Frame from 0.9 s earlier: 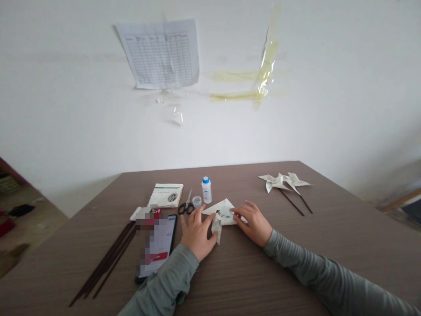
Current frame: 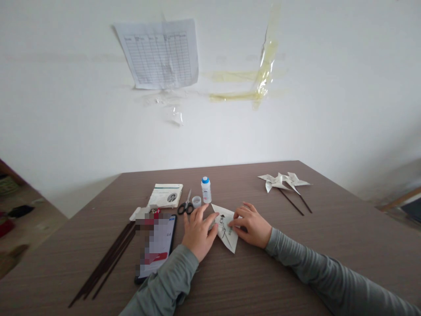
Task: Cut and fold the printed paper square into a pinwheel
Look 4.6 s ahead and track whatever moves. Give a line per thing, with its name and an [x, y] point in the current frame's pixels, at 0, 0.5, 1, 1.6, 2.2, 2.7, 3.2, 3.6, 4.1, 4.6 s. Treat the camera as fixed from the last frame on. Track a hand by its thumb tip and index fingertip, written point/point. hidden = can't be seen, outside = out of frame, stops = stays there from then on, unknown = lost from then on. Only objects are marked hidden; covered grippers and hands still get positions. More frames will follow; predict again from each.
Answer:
partly folded printed paper pinwheel: [222, 224] [222, 224] [222, 224] [222, 224] [222, 224] [222, 225] [223, 225] [221, 223] [214, 221] [214, 220]
left hand: [210, 224]/[218, 215] [212, 230]/[219, 222] [214, 232]/[219, 225] [214, 233]/[216, 220] [213, 233]/[214, 222] [212, 233]/[215, 221] [212, 233]/[215, 221] [208, 230]/[212, 217] [203, 228]/[202, 215] [202, 227]/[200, 214]
right hand: [233, 227]/[226, 228] [231, 230]/[225, 228] [228, 228]/[220, 223] [231, 227]/[222, 224] [231, 229]/[224, 225] [233, 222]/[227, 221] [232, 219]/[229, 220] [229, 204]/[218, 199] [218, 195]/[199, 193] [218, 194]/[199, 192]

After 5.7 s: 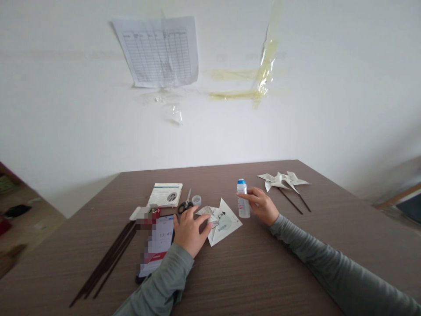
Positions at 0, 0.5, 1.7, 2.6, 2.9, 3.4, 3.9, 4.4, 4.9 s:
partly folded printed paper pinwheel: [219, 221] [224, 221] [226, 226] [226, 224] stops
glue bottle with blue top: [243, 198] [244, 196] [229, 206] [233, 200] [238, 194] [243, 198] [238, 193] stops
left hand: [204, 223]/[208, 218] [210, 226]/[214, 220] [217, 229]/[214, 217] [218, 230]/[213, 217] [216, 230]/[212, 217] [214, 229]/[212, 217] [211, 228]/[211, 217] stops
right hand: [250, 199]/[234, 196] [236, 203]/[238, 201] [222, 212]/[230, 212] [223, 202]/[231, 207] [233, 198]/[230, 198] [234, 203]/[232, 189] [237, 196]/[232, 191] [237, 197]/[245, 200] [233, 199]/[238, 191]

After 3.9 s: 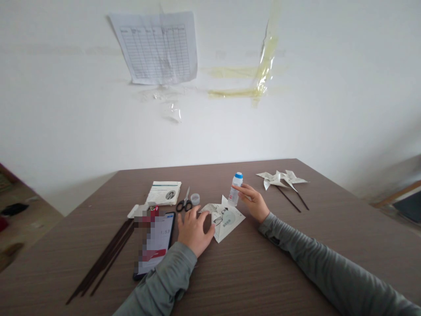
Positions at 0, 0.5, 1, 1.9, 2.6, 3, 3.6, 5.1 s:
partly folded printed paper pinwheel: [222, 219] [221, 219] [221, 218] [214, 220] [216, 218] stops
glue bottle with blue top: [236, 190] [236, 190] [235, 189] [208, 187] stops
right hand: [235, 192]/[230, 187] [235, 194]/[243, 196] [231, 196]/[236, 187] [206, 194]/[209, 182] [218, 198]/[218, 190] [224, 228]/[222, 227] [224, 230]/[219, 228] [227, 225]/[213, 229]

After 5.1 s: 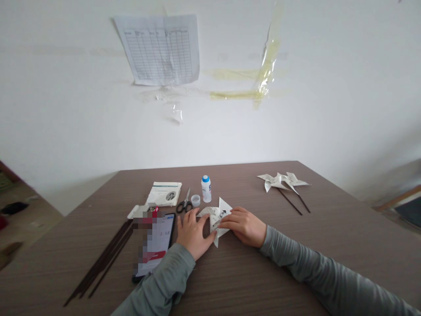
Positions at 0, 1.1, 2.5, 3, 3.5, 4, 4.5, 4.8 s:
left hand: [210, 231]/[209, 216] [210, 232]/[209, 213] [212, 235]/[218, 220] stops
right hand: [228, 228]/[214, 231] [225, 220]/[222, 219] [226, 229]/[219, 224] [225, 225]/[221, 218] [226, 224]/[220, 220] [226, 226]/[222, 225] stops

